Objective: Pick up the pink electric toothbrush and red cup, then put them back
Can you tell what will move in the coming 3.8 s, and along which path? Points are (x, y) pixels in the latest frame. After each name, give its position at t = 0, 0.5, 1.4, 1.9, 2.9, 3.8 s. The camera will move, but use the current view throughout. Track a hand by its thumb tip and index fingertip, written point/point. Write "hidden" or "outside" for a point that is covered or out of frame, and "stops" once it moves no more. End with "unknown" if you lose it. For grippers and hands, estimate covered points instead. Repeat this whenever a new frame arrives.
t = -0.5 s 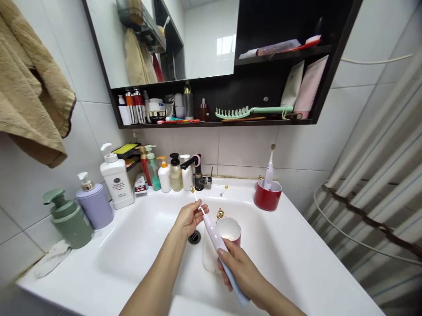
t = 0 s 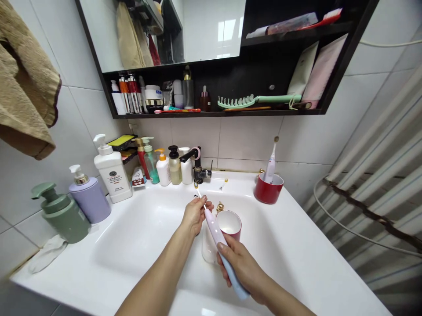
pink and blue electric toothbrush: (222, 247) (225, 246) (224, 244) (236, 200) (244, 165) (243, 164)
red cup with gold handle: (230, 226) (230, 226) (230, 226) (230, 226) (241, 189) (240, 183)
white toothbrush head with yellow bristles: (198, 190) (204, 192) (206, 188) (243, 156) (246, 145) (247, 142)
left hand: (206, 197)/(205, 200) (210, 199)/(214, 205) (214, 197)/(215, 204) (222, 204)/(221, 203) (241, 187)/(244, 186) (263, 172)/(232, 140)
right hand: (218, 241)/(213, 242) (223, 238)/(218, 244) (222, 235)/(218, 241) (233, 198)/(230, 200) (240, 169)/(240, 169) (264, 172)/(277, 143)

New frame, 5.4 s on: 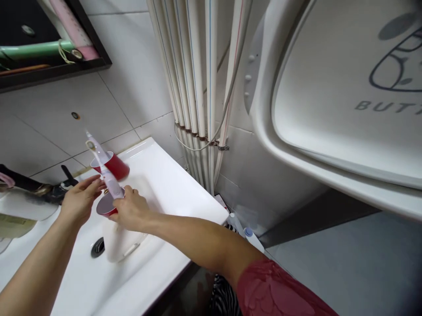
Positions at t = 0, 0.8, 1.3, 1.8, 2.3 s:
pink electric toothbrush with cartoon print: (112, 184) (49, 223) (60, 245) (68, 261) (74, 259)
red cup with gold handle: (109, 207) (110, 220) (89, 229) stops
left hand: (100, 181)/(101, 181) outside (7, 230)/(25, 223) (29, 229)/(35, 229) (31, 230)/(36, 230)
right hand: (105, 217)/(114, 208) (104, 234)/(107, 228) (54, 261)/(59, 251) (55, 265)/(64, 270) (57, 264)/(68, 270)

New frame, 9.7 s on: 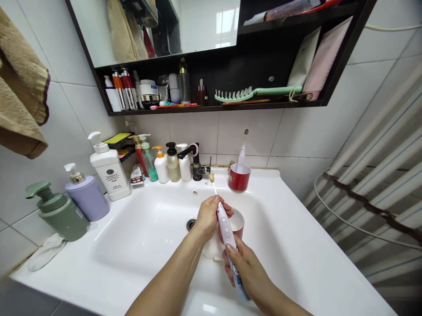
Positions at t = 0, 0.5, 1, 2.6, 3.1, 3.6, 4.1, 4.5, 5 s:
pink and blue electric toothbrush: (241, 160) (241, 160) (241, 160) (241, 160) (241, 160) (241, 160) (241, 160) (239, 169) (220, 207)
pink electric toothbrush with cartoon print: (230, 245) (231, 248) (235, 234) hidden (281, 169) (267, 163) (262, 165) stops
red cup with gold handle: (239, 178) (239, 178) (239, 178) (239, 178) (239, 178) (239, 178) (240, 179) (234, 188) (222, 225)
red cup with gold handle: (235, 224) (235, 224) (235, 224) hidden (276, 197) (265, 187) stops
white toothbrush head with yellow bristles: (245, 138) (245, 138) (245, 138) (245, 138) (245, 138) (245, 138) (245, 138) (245, 143) (216, 174)
right hand: (226, 242)/(225, 249) (226, 243)/(223, 248) (235, 218)/(227, 221) unknown

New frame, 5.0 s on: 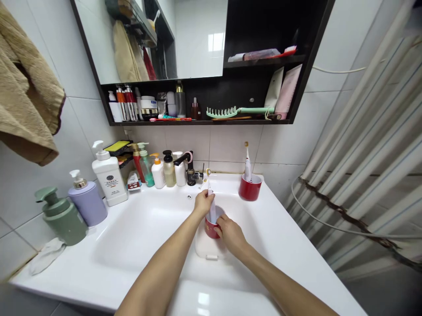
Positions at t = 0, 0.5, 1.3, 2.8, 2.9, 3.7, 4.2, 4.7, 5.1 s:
pink and blue electric toothbrush: (212, 209) (217, 222) (209, 231) (219, 222) (218, 226) (215, 226) (212, 230) (209, 235) (210, 234)
white toothbrush head with yellow bristles: (208, 179) (196, 181) (189, 191) hidden (195, 182) (157, 241) (176, 211) (187, 195) (183, 195)
left hand: (214, 195)/(214, 194) (206, 195)/(207, 194) (195, 196)/(196, 196) unknown
right hand: (218, 227)/(215, 228) (217, 227)/(213, 228) (210, 231)/(213, 242) (220, 225)/(216, 229) (219, 227)/(216, 233) (214, 231)/(215, 240) (212, 234)/(212, 241) (210, 239)/(212, 250) (211, 236)/(211, 248)

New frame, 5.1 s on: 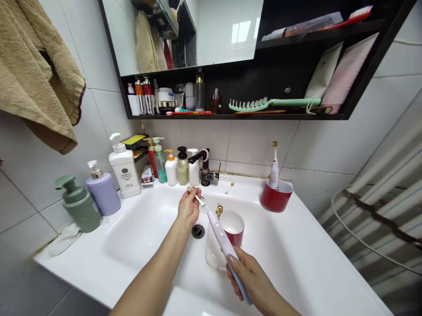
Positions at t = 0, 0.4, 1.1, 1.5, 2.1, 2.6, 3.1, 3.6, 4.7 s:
pink and blue electric toothbrush: (226, 248) (224, 251) (228, 247) (230, 247) (246, 202) (233, 209) (254, 173) (257, 168) (263, 170)
red cup with gold handle: (232, 229) (232, 229) (232, 229) (232, 229) (232, 229) (233, 235) (248, 196) (251, 188) (260, 188)
white toothbrush head with yellow bristles: (196, 197) (197, 197) (207, 190) (216, 189) (265, 158) (234, 176) (261, 150) (264, 146) (269, 146)
left hand: (195, 191)/(193, 189) (197, 191)/(196, 191) (216, 197)/(217, 202) (223, 199)/(223, 204) (228, 207)/(228, 203) (231, 237)/(232, 235) (249, 195)/(249, 193) (253, 184)/(254, 182) (253, 175)/(267, 201)
right hand: (227, 253)/(227, 267) (226, 256)/(226, 269) (229, 253)/(223, 256) (232, 248)/(230, 262) (240, 205)/(237, 205) (232, 207)/(233, 210) (252, 178)/(251, 179) (261, 182)/(258, 172) (288, 177)/(283, 194)

